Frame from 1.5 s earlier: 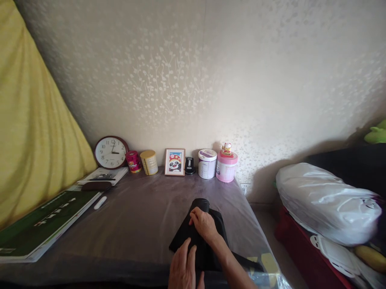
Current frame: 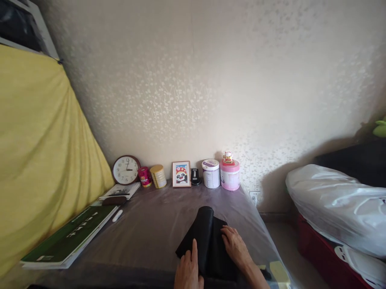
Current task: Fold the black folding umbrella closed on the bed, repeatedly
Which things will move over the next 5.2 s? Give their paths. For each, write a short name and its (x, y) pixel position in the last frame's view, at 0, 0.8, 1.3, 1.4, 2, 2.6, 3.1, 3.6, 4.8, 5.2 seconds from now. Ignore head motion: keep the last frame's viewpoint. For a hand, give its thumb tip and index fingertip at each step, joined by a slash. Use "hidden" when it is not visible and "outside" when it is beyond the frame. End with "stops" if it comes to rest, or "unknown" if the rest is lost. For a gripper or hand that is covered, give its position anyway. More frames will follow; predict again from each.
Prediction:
black folding umbrella: (204, 240) (206, 233) (208, 235) (209, 236) (213, 243) (212, 243) (211, 246) (211, 245) (214, 244) (214, 243)
left hand: (193, 280)/(193, 239) (188, 257)/(189, 248) (199, 261)/(197, 242) (201, 263)/(197, 240) (203, 278)/(197, 246) (205, 281)/(199, 246) (204, 282)/(198, 254) (211, 282)/(205, 247) (205, 288)/(204, 245) (203, 288)/(203, 246)

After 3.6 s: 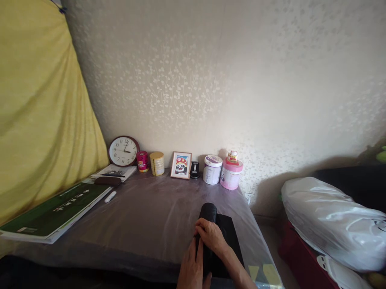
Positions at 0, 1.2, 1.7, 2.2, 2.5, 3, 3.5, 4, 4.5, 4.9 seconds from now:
left hand: (204, 276)/(200, 241) (198, 282)/(200, 239) (196, 282)/(199, 240) (196, 285)/(198, 244) (196, 281)/(198, 245) (196, 267)/(193, 245) (199, 275)/(201, 244) (199, 276)/(197, 240) stops
right hand: (199, 227)/(193, 229) (237, 223)/(236, 222) (229, 231)/(228, 230) (205, 218)/(205, 214) (202, 219)/(202, 215) (198, 224)/(196, 229) (198, 227)/(193, 229) (200, 214)/(195, 217) (225, 209)/(222, 207) (230, 224)/(226, 227)

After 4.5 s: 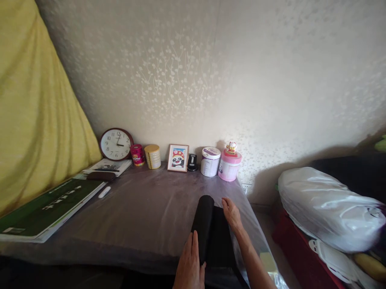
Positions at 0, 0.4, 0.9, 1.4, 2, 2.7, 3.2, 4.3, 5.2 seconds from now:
left hand: (199, 264)/(195, 233) (199, 265)/(195, 233) (195, 271)/(194, 234) (195, 270)/(191, 234) (193, 266)/(187, 229) (192, 270)/(189, 234) (192, 271)/(189, 236) (194, 265)/(190, 235) unknown
right hand: (223, 201)/(220, 199) (229, 216)/(225, 219) (215, 213)/(213, 209) (202, 211)/(202, 207) (198, 220)/(195, 214) (195, 221)/(190, 222) (197, 205)/(192, 208) (214, 229)/(215, 220) (196, 243)/(192, 243)

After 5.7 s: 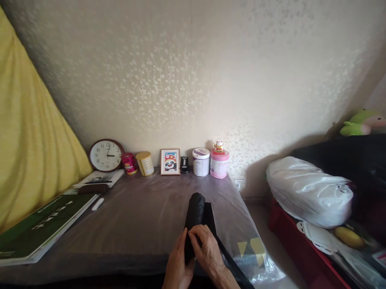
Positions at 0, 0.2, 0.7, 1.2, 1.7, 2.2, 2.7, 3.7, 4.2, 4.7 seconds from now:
left hand: (191, 253)/(186, 230) (188, 256)/(185, 230) (185, 259)/(185, 231) (189, 254)/(185, 229) (188, 254)/(184, 229) (188, 252)/(183, 229) (186, 250)/(180, 230) stops
right hand: (192, 233)/(188, 236) (193, 222)/(188, 216) (192, 199)/(187, 199) (214, 206)/(210, 206) (206, 209)/(203, 207) (206, 212)/(202, 206) (199, 215)/(195, 206) (191, 207)/(192, 198) (191, 207)/(190, 199) (190, 210)/(188, 202)

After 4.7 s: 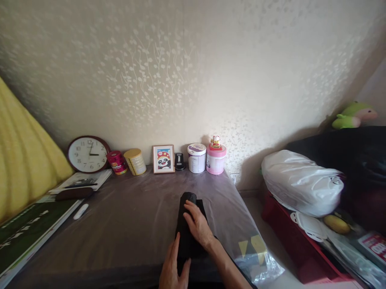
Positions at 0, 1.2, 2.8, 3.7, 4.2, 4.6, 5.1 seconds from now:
right hand: (188, 212)/(186, 204) (198, 208)/(193, 205) (183, 206)/(195, 196) (193, 202)/(191, 200) (193, 207)/(193, 202) (194, 210)/(191, 207) (192, 213)/(190, 212)

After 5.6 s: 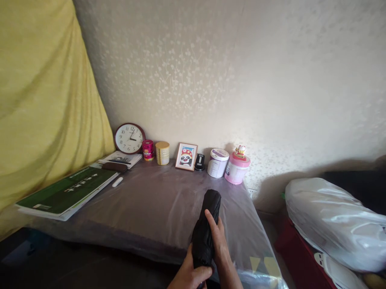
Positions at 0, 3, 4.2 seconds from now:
black folding umbrella: (206, 229) (209, 228) (200, 223)
left hand: (213, 268)/(209, 246) (206, 276)/(200, 234) (191, 248)/(199, 225)
right hand: (208, 212)/(206, 212) (209, 214)/(210, 211) (212, 224)/(209, 223)

